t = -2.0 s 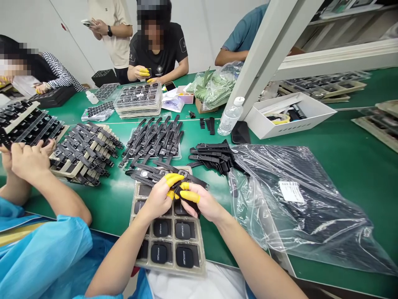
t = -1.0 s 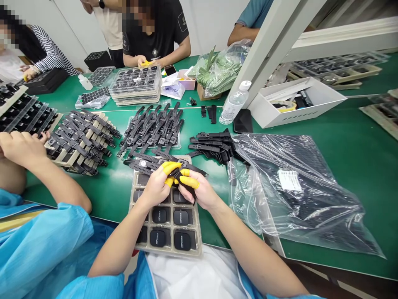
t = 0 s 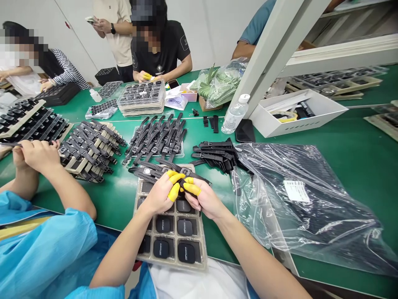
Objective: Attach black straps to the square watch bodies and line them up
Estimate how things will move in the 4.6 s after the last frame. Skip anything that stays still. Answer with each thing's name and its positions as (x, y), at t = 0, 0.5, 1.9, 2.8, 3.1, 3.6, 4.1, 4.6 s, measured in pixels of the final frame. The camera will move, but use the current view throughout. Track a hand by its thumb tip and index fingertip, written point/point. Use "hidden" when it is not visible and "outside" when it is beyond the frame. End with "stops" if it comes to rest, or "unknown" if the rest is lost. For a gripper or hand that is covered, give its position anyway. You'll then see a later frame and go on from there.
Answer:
square black watch with strap: (181, 185) (177, 180) (180, 184) (182, 183) (181, 185) (167, 182) stops
left hand: (178, 186)/(186, 176) (166, 175)/(164, 170) (175, 184)/(187, 174) (180, 187)/(188, 175) (179, 188)/(188, 177) (150, 177)/(157, 168) (136, 184)/(139, 184) (140, 180)/(138, 181)
right hand: (182, 183)/(186, 189) (181, 186)/(182, 194) (180, 187)/(182, 189) (183, 183)/(185, 186) (183, 184)/(184, 186) (180, 187)/(180, 183) (215, 159)/(211, 154) (216, 163)/(215, 157)

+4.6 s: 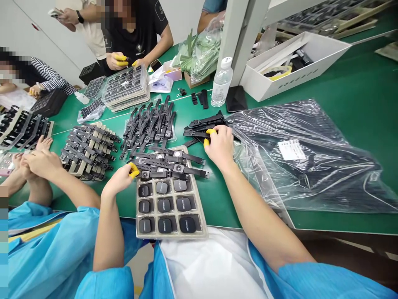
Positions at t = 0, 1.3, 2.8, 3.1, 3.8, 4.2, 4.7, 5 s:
square black watch body: (180, 184) (180, 184) (182, 185) (174, 159) (175, 160) (174, 161) (177, 163) (178, 162)
black watch straps: hidden (214, 138) (215, 142) (205, 145) (189, 171) (182, 169) (187, 171) (189, 170)
left hand: (137, 172)/(136, 173) (127, 177)/(128, 170) (177, 187)/(180, 189) (179, 162)/(179, 155) (176, 160)/(180, 152) (171, 166)/(181, 151) stops
right hand: (208, 140)/(206, 135) (208, 135)/(208, 134) (219, 136)/(207, 140) (197, 141)/(201, 141) (182, 158)/(188, 170) (174, 165)/(179, 169) (178, 169)/(182, 169) (180, 164)/(181, 165)

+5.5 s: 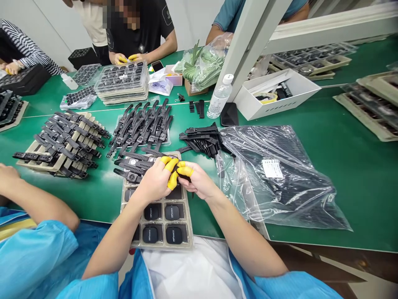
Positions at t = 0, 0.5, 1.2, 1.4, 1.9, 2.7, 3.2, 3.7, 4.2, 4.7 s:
square black watch body: (175, 168) (174, 169) (170, 166) (162, 173) (150, 153) (170, 167) stops
black watch straps: (184, 178) (183, 178) (179, 176) (148, 163) (166, 173) (177, 179) (176, 182) (175, 183) (176, 182) (176, 176)
left hand: (173, 174)/(179, 160) (171, 175)/(178, 164) (163, 162)/(161, 157) (136, 149)/(132, 151) (156, 151)/(153, 148) (166, 169)/(178, 158) (167, 169)/(178, 158) (165, 170)/(176, 158) (163, 171)/(175, 158) (169, 173)/(177, 159)
right hand: (176, 171)/(178, 171) (173, 172)/(176, 173) (172, 167)/(171, 178) (168, 172)/(170, 185) (174, 163)/(176, 166) (172, 170)/(175, 174) (172, 170)/(176, 176) (173, 168)/(178, 172) stops

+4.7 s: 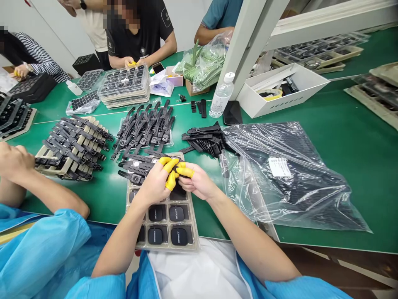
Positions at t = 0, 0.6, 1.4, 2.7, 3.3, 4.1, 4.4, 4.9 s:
square black watch body: (175, 168) (173, 170) (174, 193) stops
square black watch body: (156, 194) (156, 194) (156, 194) (156, 194) (153, 194) (153, 156) (168, 162) (171, 165)
black watch straps: (179, 177) (183, 172) (188, 197) (194, 200) stops
black watch straps: hidden hidden hidden hidden (189, 150) (204, 159) (180, 171) (182, 176)
left hand: (172, 175)/(179, 160) (169, 175)/(174, 157) (162, 185)/(165, 184) (152, 195)/(153, 194) (151, 194)/(152, 195) (157, 157)/(150, 154) (173, 165)/(174, 153) (167, 167)/(180, 156)
right hand: (175, 170)/(179, 172) (176, 174)/(178, 172) (193, 203)/(203, 203) (187, 184)/(195, 181) (190, 153)/(185, 149) (205, 144)/(197, 151) (176, 170)/(178, 169) (176, 169)/(177, 173)

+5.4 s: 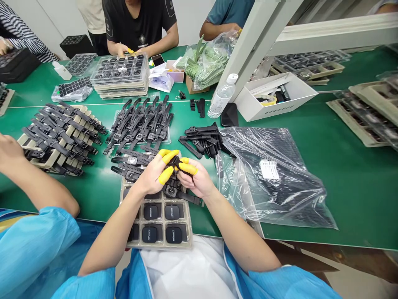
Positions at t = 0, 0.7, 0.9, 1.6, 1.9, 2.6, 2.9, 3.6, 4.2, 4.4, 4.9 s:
square black watch body: (174, 163) (174, 163) (174, 164) (156, 158) (150, 149) (173, 164) (176, 164) (175, 165) (149, 190) (151, 196) (152, 192)
black watch straps: (180, 173) (180, 173) (179, 173) (167, 167) (167, 168) (176, 184) (180, 177) (186, 174) (166, 193) (166, 200) (171, 200)
left hand: (171, 168)/(180, 152) (171, 167)/(179, 157) (170, 166)/(179, 158) (154, 151)/(152, 149) (153, 147)/(153, 141) (169, 165)/(181, 156) (172, 168)/(183, 155) (173, 171)/(182, 153) (132, 186)/(137, 188) (136, 188)/(140, 189) (126, 191)/(129, 190)
right hand: (179, 164)/(181, 168) (178, 162)/(181, 168) (177, 163)/(179, 168) (173, 169)/(174, 175) (177, 164)/(178, 164) (174, 168)/(177, 171) (178, 165)/(180, 168) (178, 168)/(179, 168) (171, 194)/(169, 192) (172, 198)/(174, 199) (187, 158)/(182, 159)

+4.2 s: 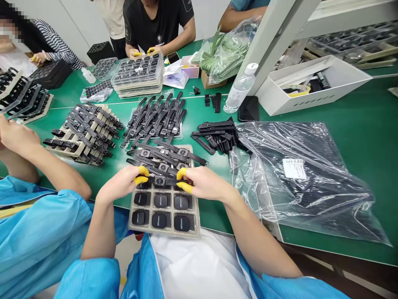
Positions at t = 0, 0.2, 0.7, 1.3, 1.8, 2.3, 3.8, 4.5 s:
square black watch body: (143, 185) (143, 185) (143, 185) (143, 184) (147, 167) (175, 151) (182, 156) (176, 156)
black watch straps: (174, 182) (174, 189) (180, 190) (180, 190) (180, 190) (180, 190) hidden hidden
black watch straps: hidden hidden (199, 141) (199, 145) (209, 135) (200, 161) (192, 166) (193, 167)
left hand: (144, 176)/(149, 178) (148, 178)/(152, 180) (139, 180)/(142, 179) (138, 187)/(141, 188) (141, 172)/(147, 168) (180, 154)/(177, 149) (180, 161)/(190, 149) (181, 160)/(182, 149)
right hand: (180, 185)/(179, 184) (181, 189)/(183, 190) (198, 152)/(193, 153) (204, 151)/(202, 148) (208, 143)/(210, 134) (193, 156)/(191, 152) (188, 156)/(192, 155) (188, 156)/(188, 154)

